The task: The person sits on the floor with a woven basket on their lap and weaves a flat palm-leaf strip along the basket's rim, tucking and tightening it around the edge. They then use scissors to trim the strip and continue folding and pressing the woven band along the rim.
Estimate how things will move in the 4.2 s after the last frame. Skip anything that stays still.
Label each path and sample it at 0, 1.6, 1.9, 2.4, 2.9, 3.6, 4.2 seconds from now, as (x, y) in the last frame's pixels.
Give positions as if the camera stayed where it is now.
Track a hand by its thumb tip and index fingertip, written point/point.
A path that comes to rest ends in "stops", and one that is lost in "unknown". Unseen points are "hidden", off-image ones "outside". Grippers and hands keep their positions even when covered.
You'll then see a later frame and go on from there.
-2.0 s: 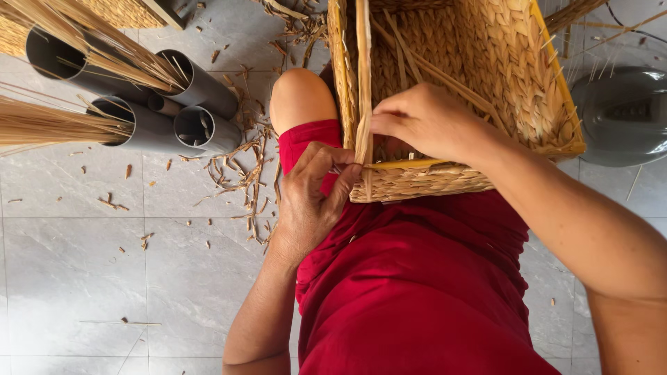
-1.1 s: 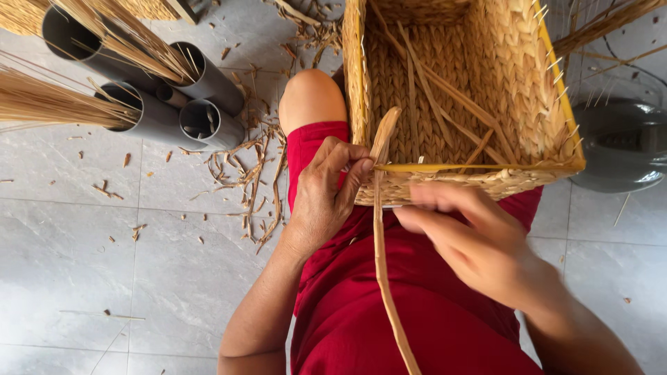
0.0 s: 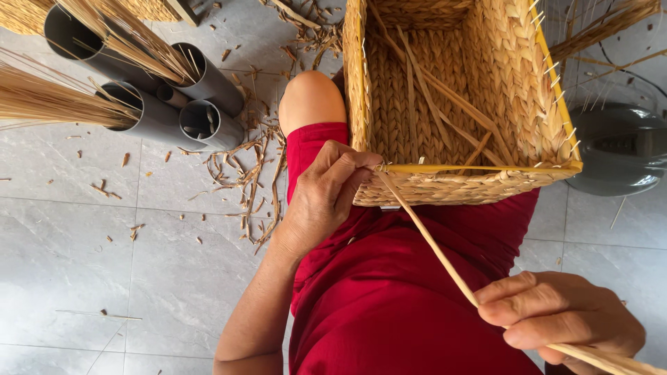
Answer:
woven rectangular basket: (459, 94) (503, 109) (500, 127) (497, 129) (500, 127) (505, 116) (514, 111)
flat palm-leaf strip: (474, 300) (484, 74) (452, 91) (422, 103) (419, 151) (434, 317) (562, 293)
left hand: (367, 170)/(374, 157) (425, 170)/(427, 164) (421, 176)/(417, 173) (413, 187)/(407, 185) (403, 192)/(397, 190) (402, 185)/(393, 186) (400, 194)/(411, 182)
right hand: (540, 342)/(512, 330) (513, 10)/(494, 32) (466, 33)/(452, 57) (412, 111)/(402, 125) (412, 226)/(419, 211) (431, 284)/(418, 261) (631, 323)/(597, 305)

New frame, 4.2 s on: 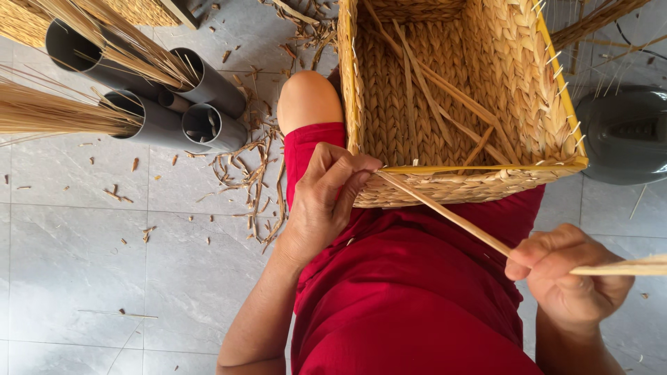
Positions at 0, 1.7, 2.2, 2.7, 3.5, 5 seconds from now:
woven rectangular basket: (456, 94) (469, 56) (443, 66) (437, 68) (438, 60) (468, 22)
flat palm-leaf strip: (505, 251) (451, 28) (400, 40) (381, 40) (366, 38) (537, 230)
left hand: (367, 171)/(374, 160) (387, 144)/(381, 131) (364, 158)/(356, 140) (357, 160)/(345, 136) (350, 161)/(341, 142) (365, 115)/(356, 110)
right hand: (571, 276)/(545, 264) outside outside outside/(385, 0) (373, 29)/(370, 53) (492, 221)/(474, 205)

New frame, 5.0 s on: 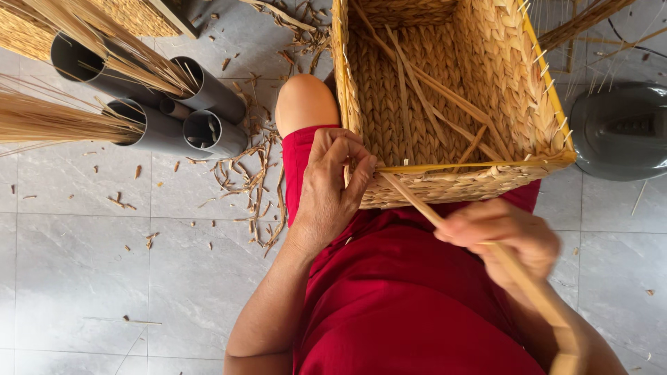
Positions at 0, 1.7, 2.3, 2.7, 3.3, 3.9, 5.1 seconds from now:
woven rectangular basket: (448, 96) (418, 84) (417, 93) (413, 94) (411, 92) (406, 91) (415, 66)
flat palm-leaf strip: (500, 253) (401, 53) (386, 66) (382, 67) (370, 64) (346, 69) (393, 255)
left hand: (371, 161)/(365, 157) (352, 164)/(349, 150) (356, 169)/(346, 145) (351, 170)/(340, 147) (349, 172)/(337, 145) (337, 167)/(330, 139) (344, 141)/(333, 139)
right hand: (469, 246)/(456, 233) outside outside/(405, 17) outside/(402, 11) outside/(390, 28) (360, 40)/(355, 61) (401, 238)/(397, 217)

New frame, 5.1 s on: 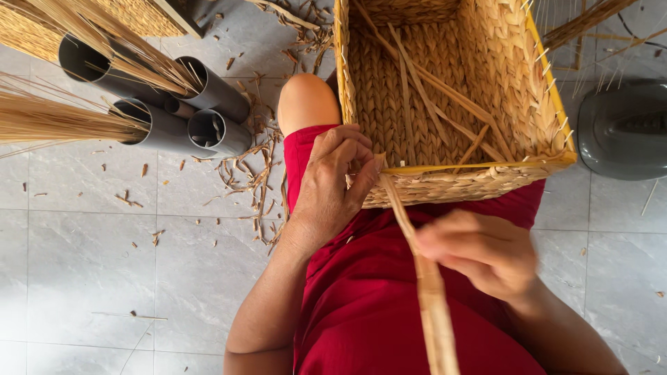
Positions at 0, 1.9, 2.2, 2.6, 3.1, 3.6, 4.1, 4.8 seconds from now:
woven rectangular basket: (448, 96) (450, 78) (453, 83) (453, 86) (441, 95) (435, 86) (435, 79) (433, 70)
flat palm-leaf strip: (427, 273) (419, 48) (452, 56) (449, 59) (419, 59) (409, 59) (400, 77) (451, 280)
left hand: (377, 163)/(367, 161) (389, 164)/(382, 151) (386, 167)/(382, 155) (386, 170)/(381, 157) (376, 177)/(366, 162) (369, 165)/(360, 158) (365, 154)/(359, 153) (372, 146)/(360, 144)

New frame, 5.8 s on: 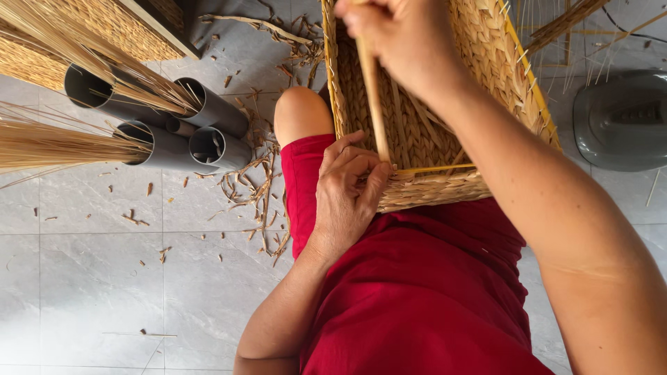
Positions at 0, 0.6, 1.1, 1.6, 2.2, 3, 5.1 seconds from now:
woven rectangular basket: (438, 104) (450, 91) (453, 85) (448, 87) (448, 80) (450, 76) (461, 68)
flat palm-leaf strip: (369, 73) (451, 68) (448, 54) (437, 61) (400, 90) (474, 283) (442, 35)
left hand: (386, 169)/(383, 165) (401, 173)/(399, 158) (407, 165)/(399, 151) (401, 168)/(390, 152) (390, 177)/(382, 152) (391, 152)/(384, 150) (403, 166)/(399, 152)
right hand: (350, 6)/(346, 18) outside/(468, 12) outside/(458, 18) outside/(448, 12) (396, 58)/(394, 78) outside unknown

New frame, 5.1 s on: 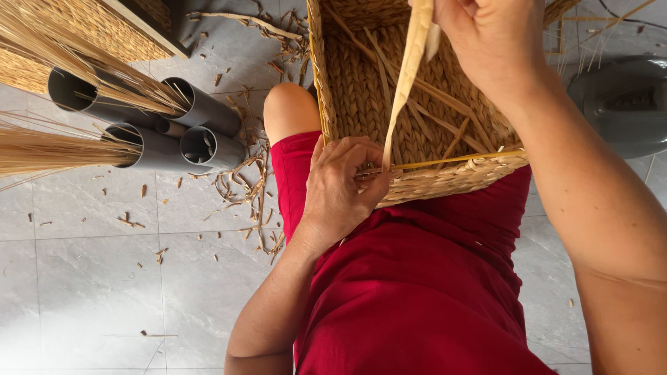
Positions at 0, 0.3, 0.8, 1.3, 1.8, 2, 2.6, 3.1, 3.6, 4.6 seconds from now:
woven rectangular basket: (425, 94) (427, 93) (422, 102) (416, 88) (417, 87) (419, 84) (416, 82) (425, 84) stops
flat palm-leaf strip: (409, 68) (404, 67) (384, 85) (391, 104) (452, 281) (413, 281) (530, 251) (411, 57) (425, 52) (409, 109)
left hand: (382, 173)/(378, 163) (384, 172)/(377, 159) (379, 178)/(370, 154) (374, 163)/(367, 154) (373, 162)/(365, 157) (373, 161)/(364, 158) (370, 170)/(376, 160) (378, 179)/(378, 166) (383, 173)/(380, 163) (389, 180)/(385, 152)

